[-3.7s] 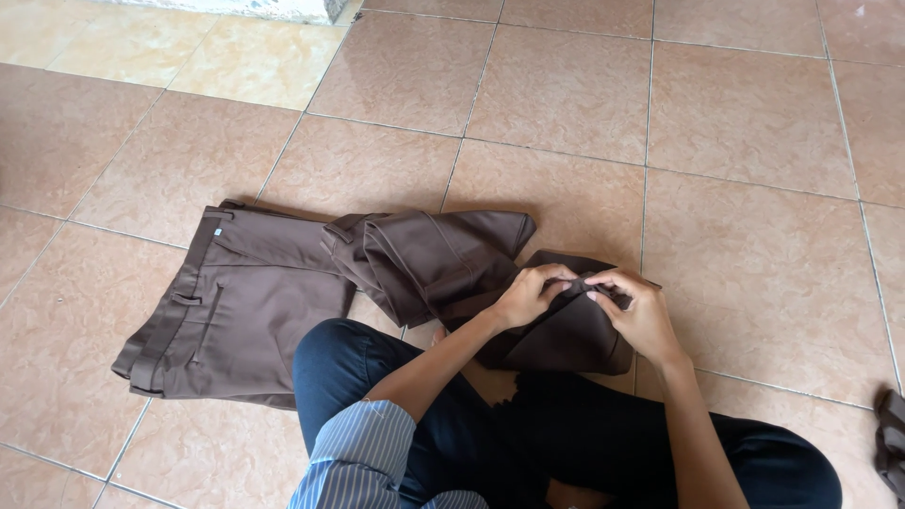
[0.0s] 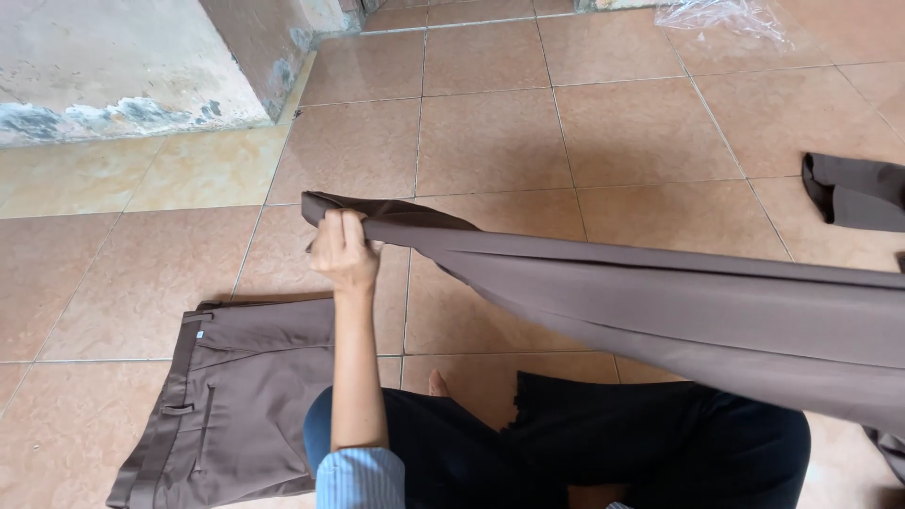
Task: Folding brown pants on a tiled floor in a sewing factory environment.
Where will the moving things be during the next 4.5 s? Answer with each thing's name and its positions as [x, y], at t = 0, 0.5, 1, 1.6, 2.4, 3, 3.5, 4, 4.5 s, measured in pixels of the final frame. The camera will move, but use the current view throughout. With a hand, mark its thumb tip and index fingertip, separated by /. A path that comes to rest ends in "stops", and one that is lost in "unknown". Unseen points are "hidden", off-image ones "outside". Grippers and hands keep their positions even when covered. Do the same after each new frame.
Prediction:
brown pants: [622, 300] [525, 174] [594, 283] [594, 283] [594, 283] [601, 291] [604, 294] [608, 293] [613, 292]
left hand: [372, 211]/[366, 220] [299, 143]/[274, 133] [356, 353]/[342, 327] [440, 352]/[445, 312] [433, 359]/[433, 325] [391, 349]/[347, 335] [406, 327]/[388, 322] [465, 281]/[445, 279] [428, 293]/[417, 290]

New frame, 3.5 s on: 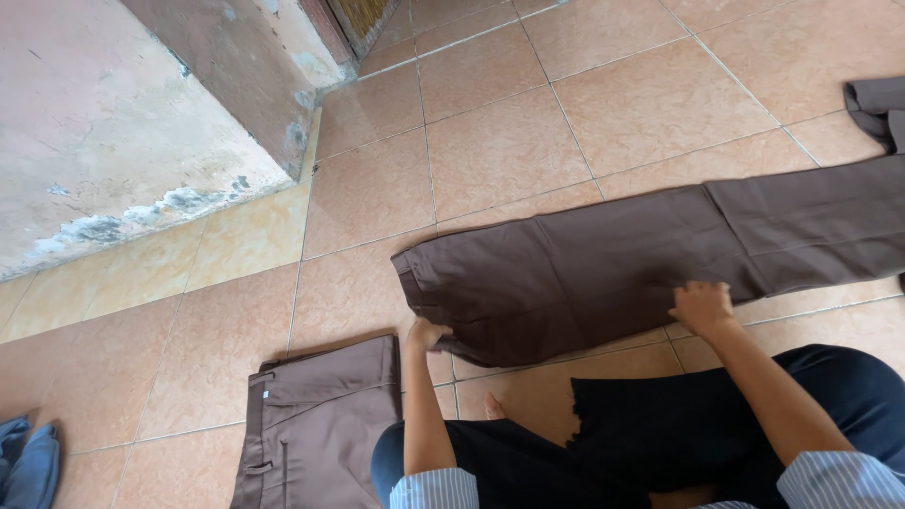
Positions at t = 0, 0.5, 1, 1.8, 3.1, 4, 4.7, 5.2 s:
left hand: [451, 332]/[433, 331] [498, 276]/[479, 279] [465, 295]/[454, 294] [424, 314]/[375, 287] [565, 328]/[534, 306] [557, 324]/[531, 301] stops
right hand: [670, 313]/[683, 303] [496, 321]/[506, 303] [552, 264]/[551, 273] [536, 369]/[528, 343] [682, 319]/[672, 308] [741, 241]/[745, 212] [755, 226]/[757, 203] outside

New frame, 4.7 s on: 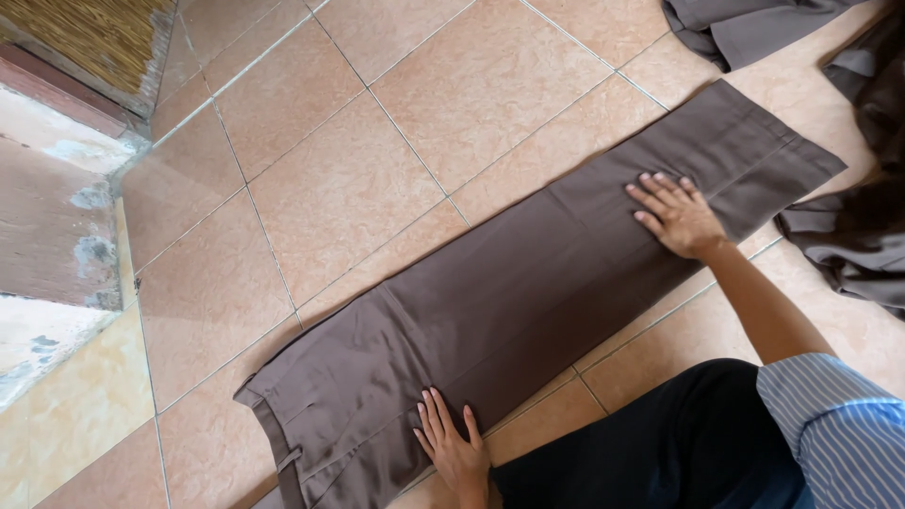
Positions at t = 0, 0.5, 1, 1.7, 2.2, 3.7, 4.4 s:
brown pants: [530, 280] [530, 280] [545, 286] [533, 286] [475, 313] [454, 326] [477, 309]
left hand: [468, 410]/[432, 393] [472, 409]/[438, 390] [473, 407]/[439, 388] [483, 397]/[444, 381] [484, 389]/[445, 374] [485, 397]/[456, 374] [470, 394]/[427, 384]
right hand: [636, 217]/[631, 188] [795, 180]/[869, 176] [816, 177]/[832, 179] [738, 113]/[732, 102] [541, 252]/[532, 242] [583, 253]/[599, 251] [610, 202]/[615, 188]

